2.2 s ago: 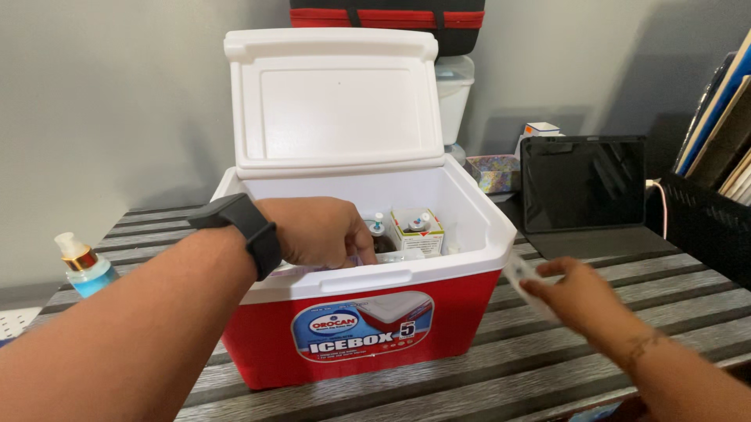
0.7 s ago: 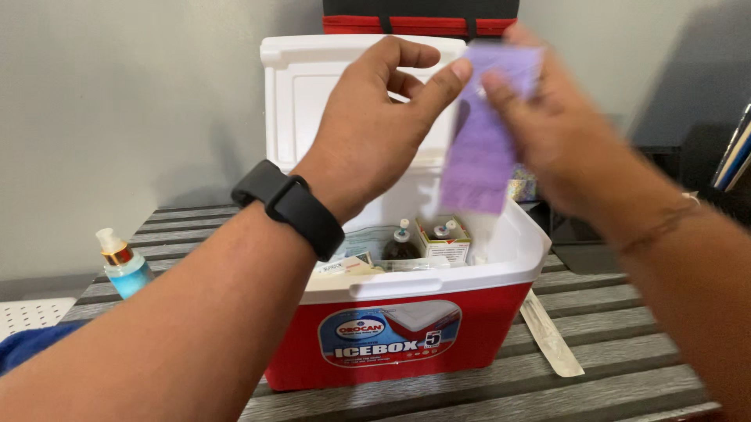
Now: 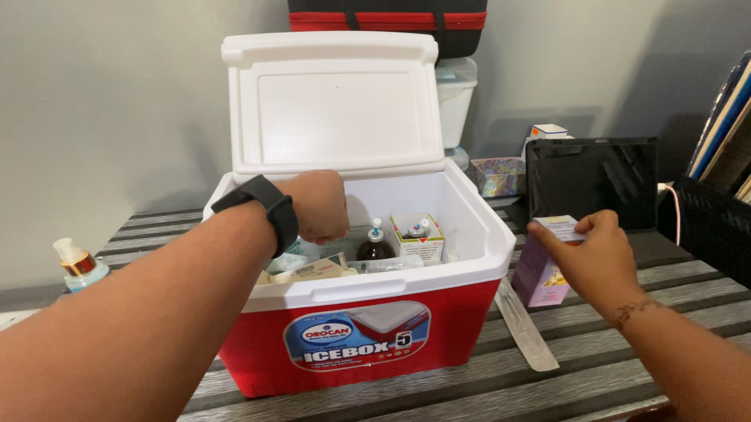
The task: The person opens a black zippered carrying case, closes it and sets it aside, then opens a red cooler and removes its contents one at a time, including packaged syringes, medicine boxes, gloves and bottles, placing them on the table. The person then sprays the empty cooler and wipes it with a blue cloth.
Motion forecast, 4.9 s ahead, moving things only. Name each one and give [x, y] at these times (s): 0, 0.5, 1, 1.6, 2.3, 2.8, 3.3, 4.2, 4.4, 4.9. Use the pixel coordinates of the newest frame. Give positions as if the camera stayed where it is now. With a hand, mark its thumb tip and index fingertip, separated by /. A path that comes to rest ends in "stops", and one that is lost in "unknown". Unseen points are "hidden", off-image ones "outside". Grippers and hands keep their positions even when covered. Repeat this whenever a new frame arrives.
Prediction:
long narrow white box: [319, 268] [317, 241] [461, 144] [556, 332] [552, 340] stops
brown glass bottle with yellow label: [375, 247] [375, 247] [375, 247] [375, 247] [379, 245] [380, 221] [627, 129] [575, 303] stops
open white and lime medicine box with vial: [418, 239] [418, 239] [418, 239] [418, 239] [418, 239] [418, 239] [418, 239] [427, 232] [427, 209] [586, 97]
left hand: [328, 233]/[321, 240] [330, 236]/[324, 220] [377, 130]/[379, 147] [399, 201]/[397, 215] [382, 242]/[371, 233] [389, 187]/[368, 180] [481, 83]/[465, 105] [409, 241]/[398, 240] [406, 198]/[396, 203] [546, 68]/[534, 47]
right hand: [537, 234]/[585, 228] [534, 121]/[539, 106] [481, 162]/[483, 168] [544, 341]/[567, 336] [487, 165]/[484, 162] [447, 164]/[442, 144] [603, 134]/[594, 124] [602, 241]/[633, 214] [580, 182]/[594, 151] [560, 143]/[568, 104]

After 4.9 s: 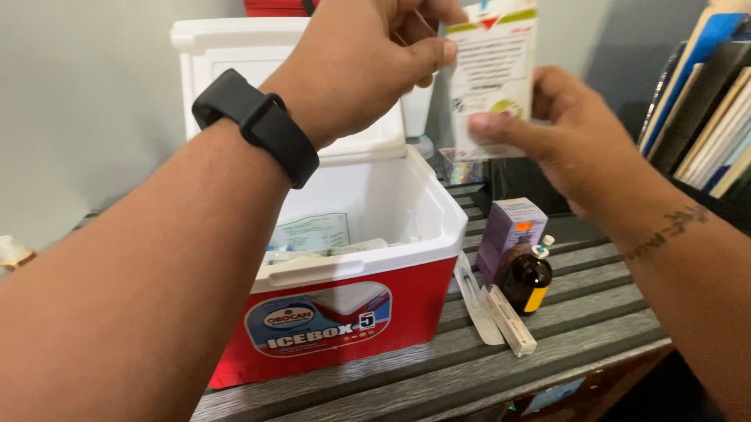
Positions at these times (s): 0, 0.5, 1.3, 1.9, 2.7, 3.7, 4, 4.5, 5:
open white and lime medicine box with vial: [492, 80] [576, 245] [524, 243] stops
packaged syringe with pink sticker: [352, 247] [352, 247] [302, 207] [318, 137] [320, 160] [324, 171] [323, 167] [333, 163] [322, 166]
cream latex glove: hidden hidden [227, 261] [227, 261] [166, 135] [126, 351] stops
left hand: [456, 52]/[447, 34] [347, 194]/[345, 200] [326, 193]/[314, 189] [287, 167]/[278, 173] [117, 81]/[150, 106] [247, 278]/[239, 273] [274, 254]/[269, 250] [291, 265]/[283, 266] [273, 176]/[270, 186]
right hand: [480, 127]/[492, 91] [556, 260]/[587, 246] [471, 141]/[468, 125] [323, 148]/[324, 163] [326, 163]/[326, 178] [328, 180]/[327, 189] [326, 176]/[327, 185] [335, 170]/[335, 179] [327, 162]/[322, 178]

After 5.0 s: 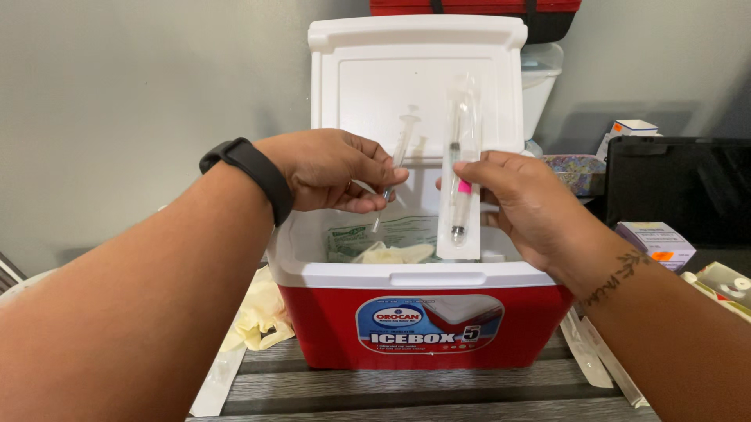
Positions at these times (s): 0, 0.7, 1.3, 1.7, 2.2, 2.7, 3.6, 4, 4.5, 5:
packaged syringe with pink sticker: [460, 168] [454, 158] [587, 117] [669, 119] outside outside [641, 333] [576, 361] stops
thin unwrapped syringe: [394, 168] [389, 150] [585, 176] outside outside outside stops
cream latex glove: [393, 253] [393, 253] [393, 253] [393, 253] [393, 253] [393, 253] [393, 253] [389, 250] [237, 196] [272, 326]
left hand: [404, 174]/[397, 183] [401, 148]/[395, 161] [559, 119]/[540, 153] [635, 138]/[609, 159] [710, 161]/[676, 179] [706, 196]/[674, 202] [441, 198]/[429, 201] [382, 262]/[367, 254] [203, 166]/[194, 178] [254, 198]/[250, 199]
right hand: [458, 163]/[448, 179] [459, 159]/[442, 172] [578, 113]/[554, 126] [747, 188]/[730, 170] outside outside [607, 304]/[625, 305] [620, 196]/[614, 189] [435, 261]/[432, 263] [432, 223]/[442, 226]

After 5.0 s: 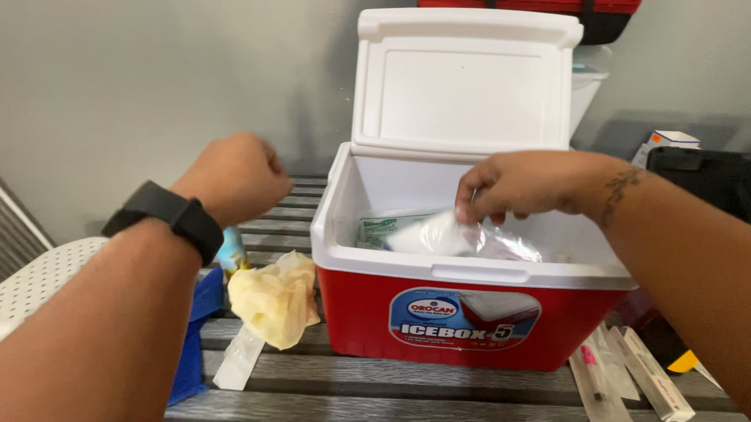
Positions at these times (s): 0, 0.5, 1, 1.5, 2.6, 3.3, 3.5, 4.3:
small zip bag of cotton: [455, 239] [490, 161] [526, 148] [534, 148] [651, 203] hidden hidden hidden
green-printed medical pouch: [387, 230] [387, 230] [387, 230] [387, 230] [387, 230] [496, 140] [604, 64] [664, 201]
left hand: [281, 182]/[276, 183] [466, 152]/[459, 126] [473, 167]/[491, 146] [543, 129]/[505, 108] [442, 161]/[429, 171] [448, 132]/[435, 130] [537, 64]/[517, 80] [473, 171]/[463, 185]
right hand: [459, 222]/[469, 226] [514, 169]/[509, 190] [562, 117]/[555, 135] [612, 58]/[497, 106] [632, 217]/[632, 247] [635, 119]/[623, 127] [602, 107]/[585, 120] [609, 221]/[606, 232]

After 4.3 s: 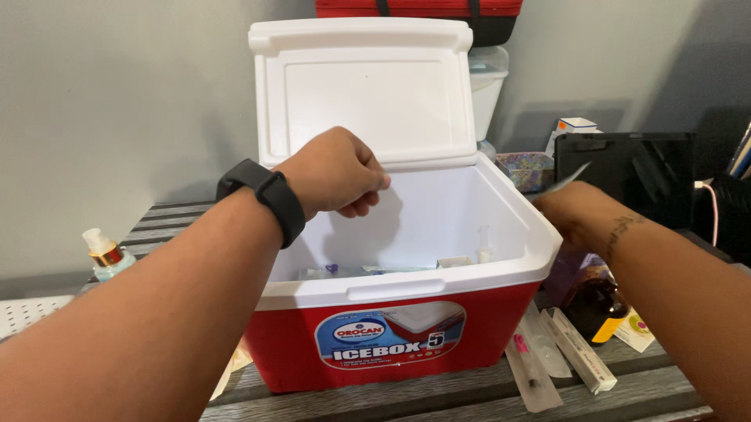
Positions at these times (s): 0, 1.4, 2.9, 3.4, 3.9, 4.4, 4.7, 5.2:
green-printed medical pouch: [561, 184] [544, 253] stops
white-backed packaged syringe: hidden hidden [601, 163] [544, 333] stops
green and white Meloxicam box: [454, 263] [454, 263] [454, 263] [454, 263] [454, 263] [456, 235] [439, 176] [581, 147]
left hand: [387, 177]/[381, 191] [409, 283]/[400, 277] [419, 172]/[421, 176] [384, 179]/[382, 190] [436, 235]/[427, 236] [432, 224]/[422, 226] [412, 151]/[396, 154] [443, 213]/[437, 218]
right hand: [523, 206]/[523, 216] [482, 171]/[467, 198] [585, 131]/[550, 149] [527, 275]/[542, 267] [525, 171]/[510, 172] [527, 187]/[512, 187] [495, 183]/[495, 178] [538, 158]/[535, 150]

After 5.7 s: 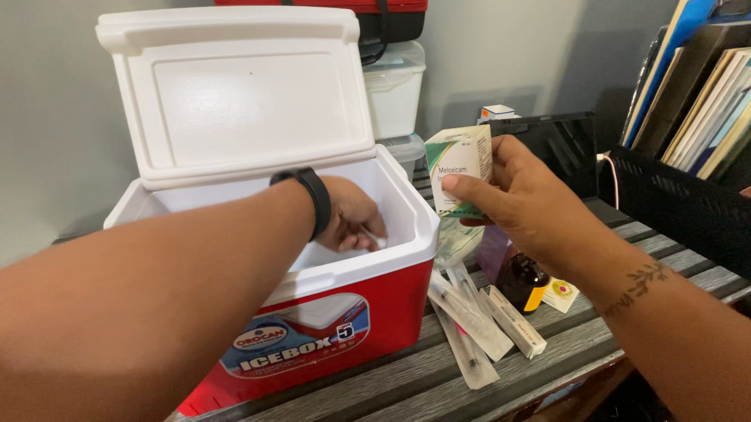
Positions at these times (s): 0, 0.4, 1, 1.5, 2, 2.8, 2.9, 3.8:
green and white Meloxicam box: [460, 172] [452, 184] [469, 218] [546, 238] [565, 316] [553, 315] stops
unwrapped syringe with capped needle: [371, 237] [335, 109] [460, 129] [587, 157] [593, 272] hidden hidden hidden
left hand: [386, 235]/[380, 239] [340, 82]/[345, 97] [459, 126]/[446, 141] [472, 151]/[461, 165] [439, 159]/[439, 170] [265, 222]/[270, 221] [270, 245]/[279, 242] [309, 304]/[309, 294]
right hand: [447, 178]/[454, 160] [447, 196]/[445, 178] [464, 222]/[453, 203] [554, 235]/[547, 217] [561, 323]/[578, 300] [357, 164]/[353, 160] [327, 168]/[321, 163] [352, 279]/[348, 278]

